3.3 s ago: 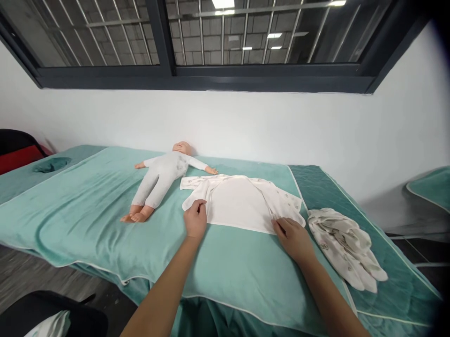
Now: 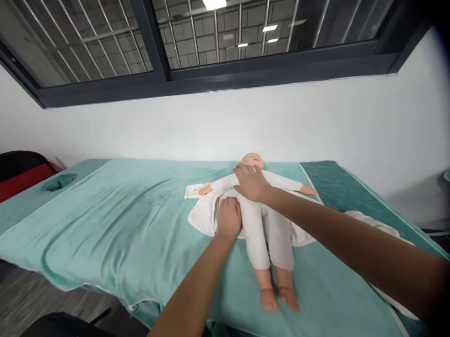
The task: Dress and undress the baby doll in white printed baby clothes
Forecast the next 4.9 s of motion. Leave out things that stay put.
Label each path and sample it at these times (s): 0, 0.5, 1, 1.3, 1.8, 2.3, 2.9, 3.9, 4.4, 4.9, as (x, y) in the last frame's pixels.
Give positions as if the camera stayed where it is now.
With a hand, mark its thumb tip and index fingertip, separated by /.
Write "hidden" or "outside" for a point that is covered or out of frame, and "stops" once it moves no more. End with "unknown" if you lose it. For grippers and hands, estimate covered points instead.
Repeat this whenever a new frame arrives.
baby doll with white cloth body: (259, 206) (260, 201) (269, 203) (275, 198) (279, 199) (274, 197) (273, 205) (259, 199) (252, 195) (250, 197)
white printed baby shirt: (236, 215) (233, 217) (240, 217) (244, 217) (244, 217) (242, 218) (243, 213) (251, 210) (252, 208) (256, 206)
left hand: (237, 202)/(239, 205) (220, 200)/(221, 194) (213, 194)/(214, 194) (207, 193)/(209, 194) (208, 191)/(209, 195) (215, 190)/(217, 193) (216, 190)/(215, 190) (218, 190)/(216, 186) (217, 187)/(218, 184) (227, 175)/(229, 171)
right hand: (235, 186)/(233, 173) (219, 191)/(220, 184) (221, 189)/(228, 183) (226, 190)/(232, 186) (228, 192)/(234, 188) (225, 187)/(231, 183) (298, 198)/(294, 200) unknown

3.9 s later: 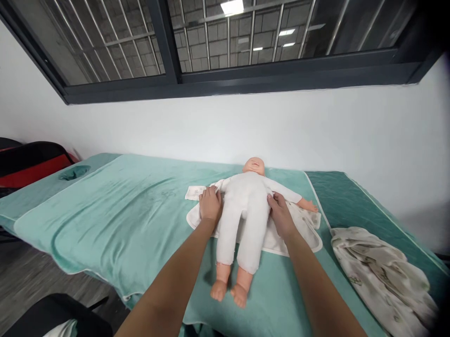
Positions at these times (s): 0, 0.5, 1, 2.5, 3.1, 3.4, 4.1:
baby doll with white cloth body: (258, 205) (251, 201) (248, 202) (253, 209) (258, 207) (262, 216) (248, 198)
white printed baby shirt: (250, 215) (252, 214) (256, 212) (241, 204) (245, 200) (239, 198) (242, 195)
left hand: (218, 192)/(217, 188) (218, 189)/(219, 186) (228, 178)/(231, 175) (229, 211)/(235, 207) (256, 224)/(255, 228) (269, 193)/(270, 194) (286, 196)/(290, 193)

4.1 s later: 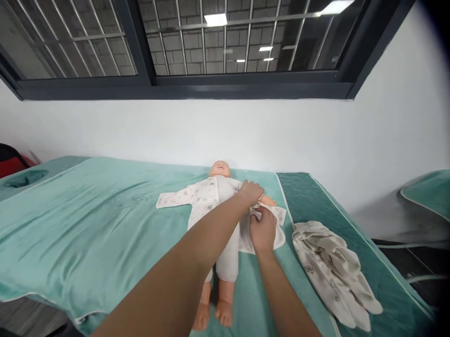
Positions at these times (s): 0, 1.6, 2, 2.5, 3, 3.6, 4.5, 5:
baby doll with white cloth body: (222, 201) (216, 206) (217, 218) stops
white printed baby shirt: (214, 198) (233, 214) (236, 215) (219, 204) (209, 206) (207, 208) (216, 206) (216, 208)
left hand: (257, 198)/(260, 195) (250, 197)/(252, 190) (244, 187)/(248, 188) (214, 175)/(218, 173) (188, 222)/(193, 212) (183, 238)/(190, 228) (194, 244)/(195, 233) (183, 244)/(185, 242)
right hand: (254, 217)/(255, 210) (283, 194)/(278, 193) (266, 217)/(253, 196) (259, 216)/(248, 201) (248, 231)/(249, 219) (219, 238)/(212, 229) (242, 241)/(243, 232) (242, 247)/(242, 232)

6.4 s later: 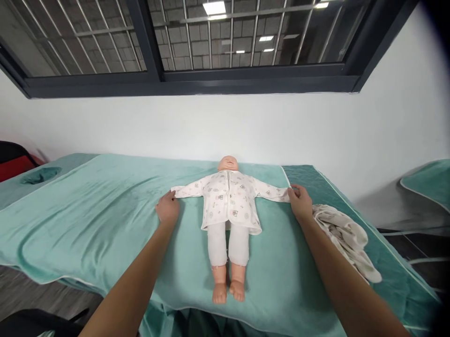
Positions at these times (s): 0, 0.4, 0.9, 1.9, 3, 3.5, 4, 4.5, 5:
baby doll with white cloth body: (229, 206) (229, 206) (229, 206) (229, 208) (231, 190) stops
white printed baby shirt: (230, 198) (230, 198) (230, 198) (229, 198) (233, 184) stops
left hand: (173, 200)/(175, 191) (172, 200)/(172, 189) (181, 194)/(179, 185) (208, 194)/(215, 193) (214, 176)/(219, 176) (193, 177)/(193, 175) (192, 192)/(185, 186) (215, 214)/(211, 198) (217, 202)/(216, 193)
right hand: (289, 190)/(290, 186) (291, 195)/(289, 186) (280, 195)/(278, 193) (251, 193)/(247, 191) (257, 180)/(250, 177) (271, 183)/(270, 181) (281, 195)/(290, 191) (252, 216)/(255, 201) (255, 208)/(252, 203)

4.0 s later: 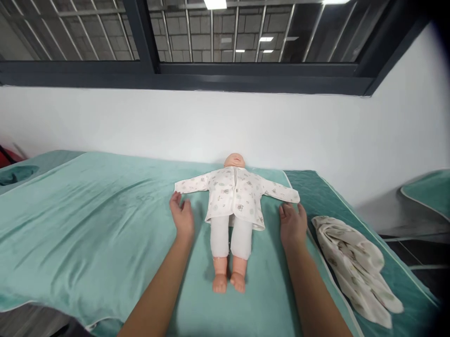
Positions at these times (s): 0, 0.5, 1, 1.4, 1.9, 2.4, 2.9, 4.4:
white printed baby pants: (353, 264) (353, 264) (353, 264) (353, 264) (353, 264) (353, 264) (358, 260) (238, 238)
left hand: (189, 200)/(181, 193) (214, 228)/(211, 209) (217, 214)/(216, 204) (202, 200)/(205, 211) (196, 201)/(200, 211) (196, 212)/(199, 226) (199, 219)/(193, 236) (247, 247)/(226, 227)
right hand: (287, 206)/(296, 200) (256, 230)/(259, 213) (260, 222)/(256, 215) (276, 213)/(270, 219) (280, 214)/(276, 217) (285, 227)/(282, 233) (335, 240)/(332, 231) (257, 244)/(259, 216)

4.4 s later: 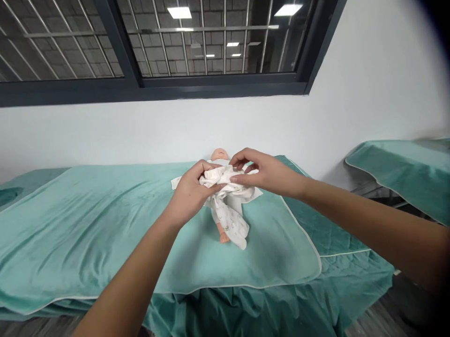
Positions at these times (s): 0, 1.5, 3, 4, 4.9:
white printed baby pants: (226, 195) (205, 196) (230, 202) (225, 206) (228, 241)
left hand: (227, 181)/(216, 177) (207, 152)/(211, 156) (230, 184)/(236, 182) (221, 179)/(235, 183) (240, 222)/(235, 224)
right hand: (232, 178)/(233, 169) (217, 180)/(219, 178) (231, 165)/(226, 169) (231, 179)/(217, 179) (242, 229)/(238, 229)

